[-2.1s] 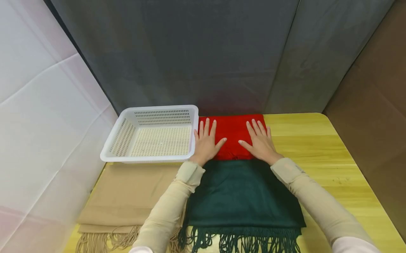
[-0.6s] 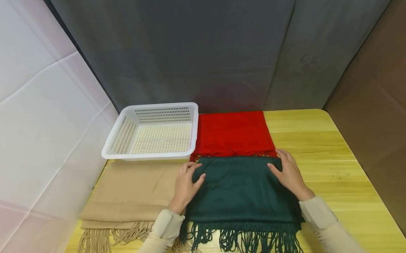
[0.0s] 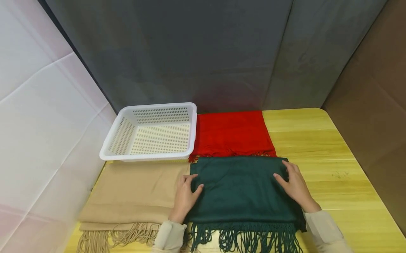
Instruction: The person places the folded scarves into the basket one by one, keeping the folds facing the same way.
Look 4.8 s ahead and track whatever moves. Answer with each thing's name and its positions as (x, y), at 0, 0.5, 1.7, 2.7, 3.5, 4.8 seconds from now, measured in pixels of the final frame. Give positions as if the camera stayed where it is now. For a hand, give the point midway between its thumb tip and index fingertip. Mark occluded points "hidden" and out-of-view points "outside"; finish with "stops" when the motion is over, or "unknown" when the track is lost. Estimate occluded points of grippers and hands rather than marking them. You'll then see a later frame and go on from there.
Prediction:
left hand: (192, 179) (192, 184) (191, 183) (191, 184) (195, 189) (194, 184)
right hand: (269, 168) (271, 175) (277, 179) (277, 180) (272, 181) (273, 179)

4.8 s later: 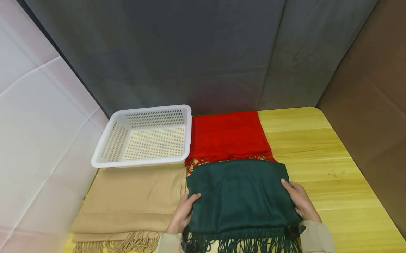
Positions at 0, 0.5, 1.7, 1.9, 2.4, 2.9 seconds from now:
dark green fringed scarf: (241, 197) (241, 197) (241, 196) (242, 194) (239, 192) (232, 190)
left hand: (190, 188) (189, 185) (190, 185) (189, 183) (185, 182) (176, 178)
right hand: (271, 180) (270, 179) (274, 176) (276, 175) (274, 172) (267, 169)

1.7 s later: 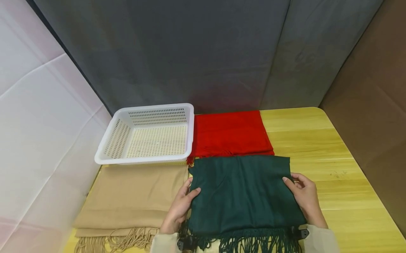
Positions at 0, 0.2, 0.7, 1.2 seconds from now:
dark green fringed scarf: (242, 195) (243, 193) (240, 190) (233, 188)
left hand: (192, 182) (191, 181) (187, 180) (178, 176)
right hand: (275, 175) (278, 174) (276, 171) (269, 168)

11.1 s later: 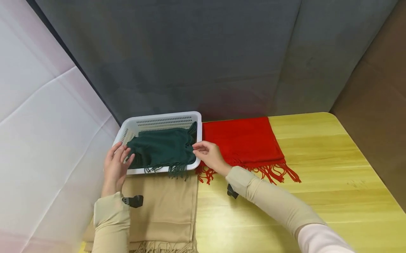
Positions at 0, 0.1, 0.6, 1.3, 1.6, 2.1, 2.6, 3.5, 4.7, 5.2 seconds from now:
beige fringed scarf: (148, 209) (148, 209) (148, 209) (148, 209) (148, 209) (148, 209) (148, 209) (151, 209) (152, 210) (161, 210)
left hand: (116, 143) (114, 147) (120, 171) (110, 191) (101, 191) (108, 195) (109, 194) (111, 197) (110, 198) (114, 202)
right hand: (185, 148) (187, 151) (197, 162) (196, 192) (195, 196) (190, 202) (188, 202) (179, 201) (184, 205) (195, 203)

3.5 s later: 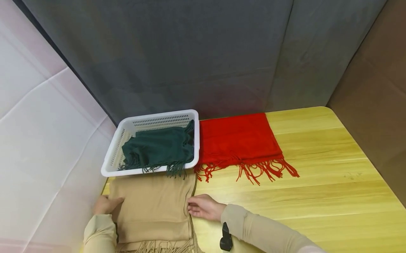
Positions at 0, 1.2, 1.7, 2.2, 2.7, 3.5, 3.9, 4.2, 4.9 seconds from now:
beige fringed scarf: (150, 209) (152, 210) (160, 210) (177, 212) (195, 212) (208, 210) (213, 210) stops
left hand: (110, 198) (109, 199) (113, 204) (125, 203) (144, 200) (155, 201) (159, 202) stops
right hand: (179, 200) (184, 203) (194, 201) (212, 202) (233, 201) (247, 199) (252, 198) (252, 198) (245, 193)

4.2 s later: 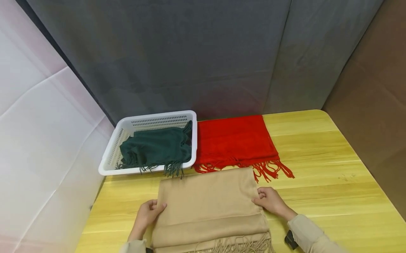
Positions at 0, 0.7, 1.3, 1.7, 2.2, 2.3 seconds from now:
beige fringed scarf: (209, 209) (209, 209) (207, 209) (204, 208) (197, 202) (196, 201)
left hand: (156, 203) (157, 202) (154, 202) (147, 204) (132, 203) (130, 203)
right hand: (248, 198) (241, 193) (242, 190) (242, 187) (243, 179) (243, 178)

